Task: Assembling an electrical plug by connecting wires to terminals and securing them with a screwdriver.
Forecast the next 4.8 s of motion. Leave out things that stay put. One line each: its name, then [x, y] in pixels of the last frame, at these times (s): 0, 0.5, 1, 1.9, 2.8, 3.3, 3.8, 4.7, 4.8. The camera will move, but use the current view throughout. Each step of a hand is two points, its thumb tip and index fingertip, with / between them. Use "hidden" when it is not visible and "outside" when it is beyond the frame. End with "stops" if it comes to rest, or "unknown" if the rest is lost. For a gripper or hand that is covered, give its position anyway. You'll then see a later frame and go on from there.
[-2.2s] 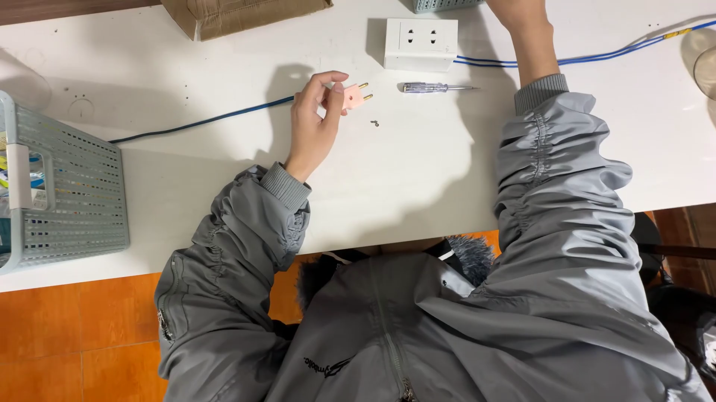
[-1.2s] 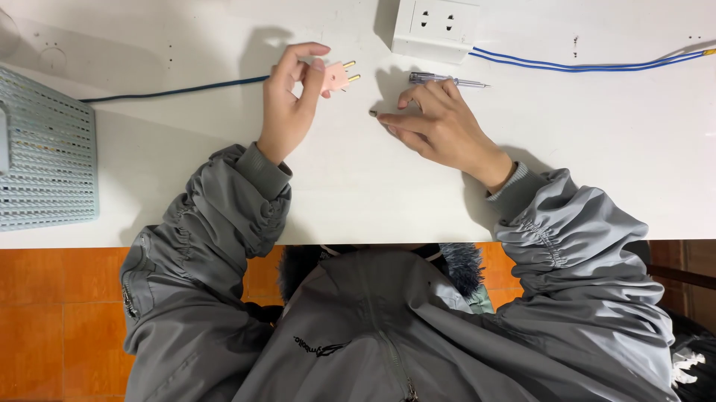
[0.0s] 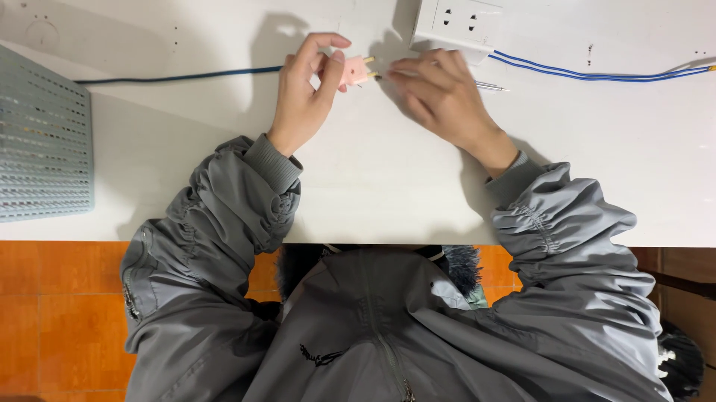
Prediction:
pink plug body: [355, 71] [392, 115] [395, 113] [398, 108] [401, 113] [398, 113] [398, 118] stops
pink plug cover: [356, 70] [394, 114] [395, 112] [397, 107] [423, 84] [441, 84] stops
clear tester screwdriver: [481, 85] [481, 85] [482, 71] [484, 46] [450, 83] [483, 61] [457, 80] [441, 94] [444, 94]
brass plug pin: [368, 60] [406, 112] [403, 98] [414, 102] [414, 105] [411, 106] [412, 113] stops
left hand: [338, 56]/[347, 49] [390, 114]/[386, 80] [385, 133]/[388, 88] [400, 123]/[399, 85] [404, 131]/[397, 99] [406, 122]/[401, 110] [410, 127]/[403, 115] stops
right hand: [400, 87]/[388, 77] [390, 127]/[399, 103] [422, 112]/[431, 74] [471, 56]/[477, 46] [428, 91]/[433, 68] [467, 67]/[464, 44] [435, 89]/[455, 61] [423, 102]/[435, 67] [428, 99]/[435, 64]

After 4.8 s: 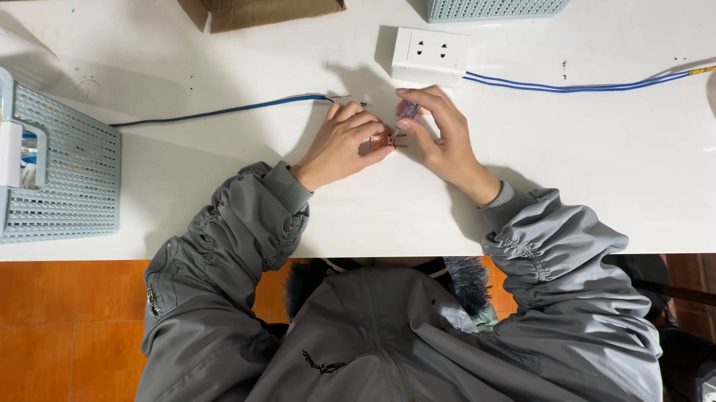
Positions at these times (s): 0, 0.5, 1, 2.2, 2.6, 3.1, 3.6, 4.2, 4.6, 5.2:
clear tester screwdriver: [408, 114] [410, 117] [459, 70] [435, 84] stops
dark blue cable with stripped ends: [230, 109] [230, 109] [242, 107] [232, 114] [245, 128] [246, 132] [247, 134] [250, 137] [244, 129] [243, 132]
left hand: [393, 150]/[383, 136] [393, 151]/[387, 136] [391, 110]/[392, 102] [334, 93]/[331, 103] [355, 110]/[350, 121] [374, 139]/[368, 133] [376, 136]/[375, 130] [384, 143]/[381, 138] [371, 145]/[361, 130] [366, 124]/[352, 135]
right hand: [400, 120]/[400, 90] [400, 128]/[404, 95] [463, 71]/[479, 62] [443, 89]/[444, 82] [402, 130]/[400, 119] [398, 142]/[398, 133] [399, 139]/[401, 133] [386, 140]/[386, 133] [395, 128]/[398, 120] [397, 126]/[397, 120]

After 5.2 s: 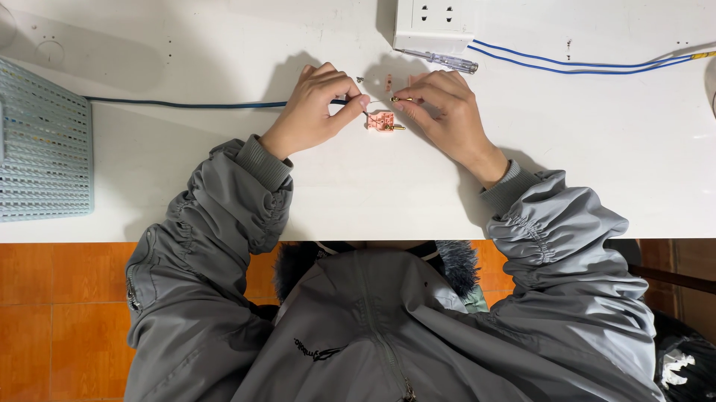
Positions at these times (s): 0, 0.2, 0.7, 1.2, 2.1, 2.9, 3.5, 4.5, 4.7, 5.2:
brass plug pin: [402, 99] [400, 101] [398, 104] [395, 113] [391, 117] hidden hidden hidden hidden hidden
left hand: [366, 101]/[350, 112] [369, 102]/[351, 114] [372, 104]/[355, 116] [375, 112]/[362, 121] [370, 126]/[384, 112] [372, 133]/[374, 114] [371, 133]/[370, 125] stops
right hand: [399, 103]/[399, 97] [397, 105]/[396, 99] [392, 110]/[392, 101] [387, 120]/[388, 111] [397, 117]/[397, 115] [386, 118]/[390, 112] [386, 117]/[394, 110] [389, 117]/[393, 114] [388, 117]/[395, 112] [383, 120]/[395, 110]

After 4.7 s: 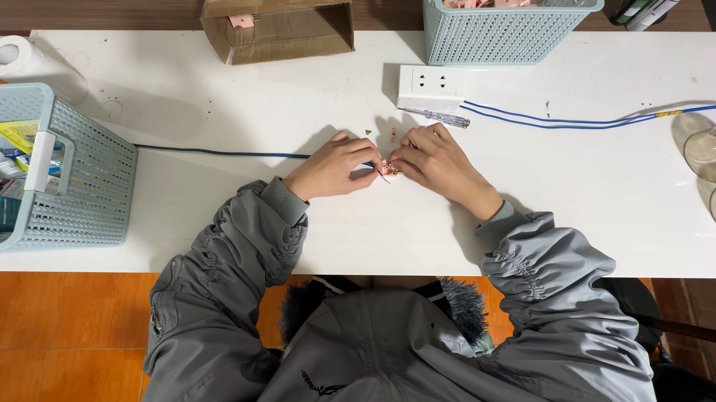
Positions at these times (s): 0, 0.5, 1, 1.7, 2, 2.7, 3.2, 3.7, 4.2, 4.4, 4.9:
left hand: [377, 174]/[375, 171] [378, 174]/[375, 170] [378, 174]/[377, 168] [379, 175]/[377, 171] [380, 174]/[375, 172] [387, 165]/[383, 170] [387, 162]/[387, 163] [386, 163]/[384, 158] [385, 158]/[387, 161] [387, 159]/[386, 168] [389, 161]/[390, 170]
right hand: [392, 162]/[398, 159] [388, 165]/[398, 156] [385, 161]/[400, 157] [399, 178]/[406, 170] [402, 177]/[404, 170] [396, 168]/[397, 161] stops

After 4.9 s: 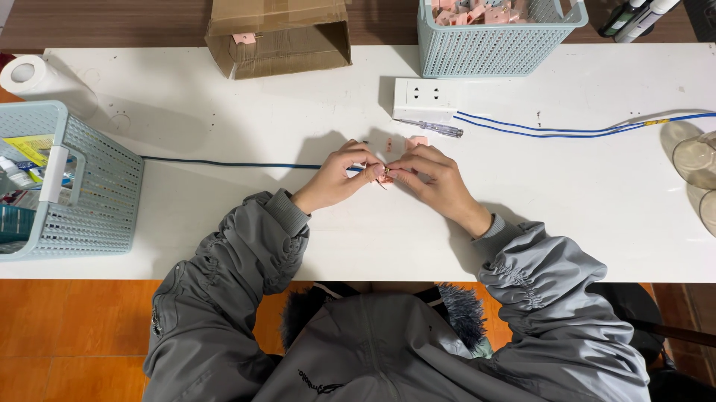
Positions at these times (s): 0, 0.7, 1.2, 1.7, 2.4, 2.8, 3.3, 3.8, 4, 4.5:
left hand: [385, 169]/[386, 177] [384, 172]/[385, 180] [385, 172]/[387, 178] [385, 173]/[385, 180] [385, 176]/[387, 180] [377, 184]/[379, 176] [380, 183]/[377, 178] [383, 179]/[378, 175] stops
right hand: [391, 172]/[390, 166] [391, 175]/[390, 169] [391, 175]/[390, 168] [390, 177]/[390, 171] [389, 177]/[392, 171] [403, 164]/[407, 159] [396, 173]/[398, 169] stops

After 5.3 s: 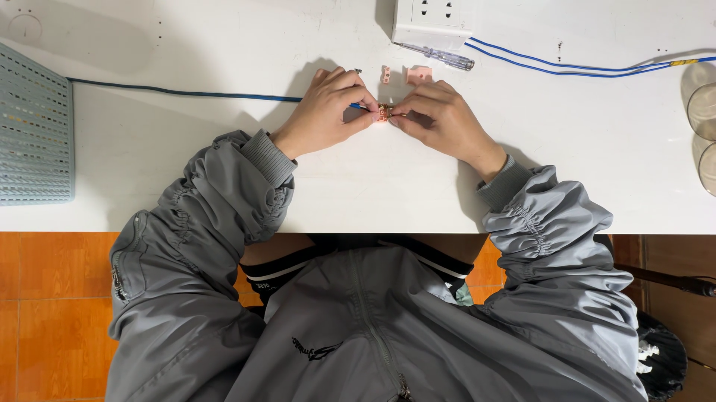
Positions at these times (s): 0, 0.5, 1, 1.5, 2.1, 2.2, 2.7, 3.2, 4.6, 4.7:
left hand: [378, 116]/[372, 114] [378, 116]/[371, 113] [377, 114]/[373, 110] [379, 126]/[379, 113] [378, 122]/[376, 103] [378, 123]/[378, 103] [373, 129]/[378, 113] stops

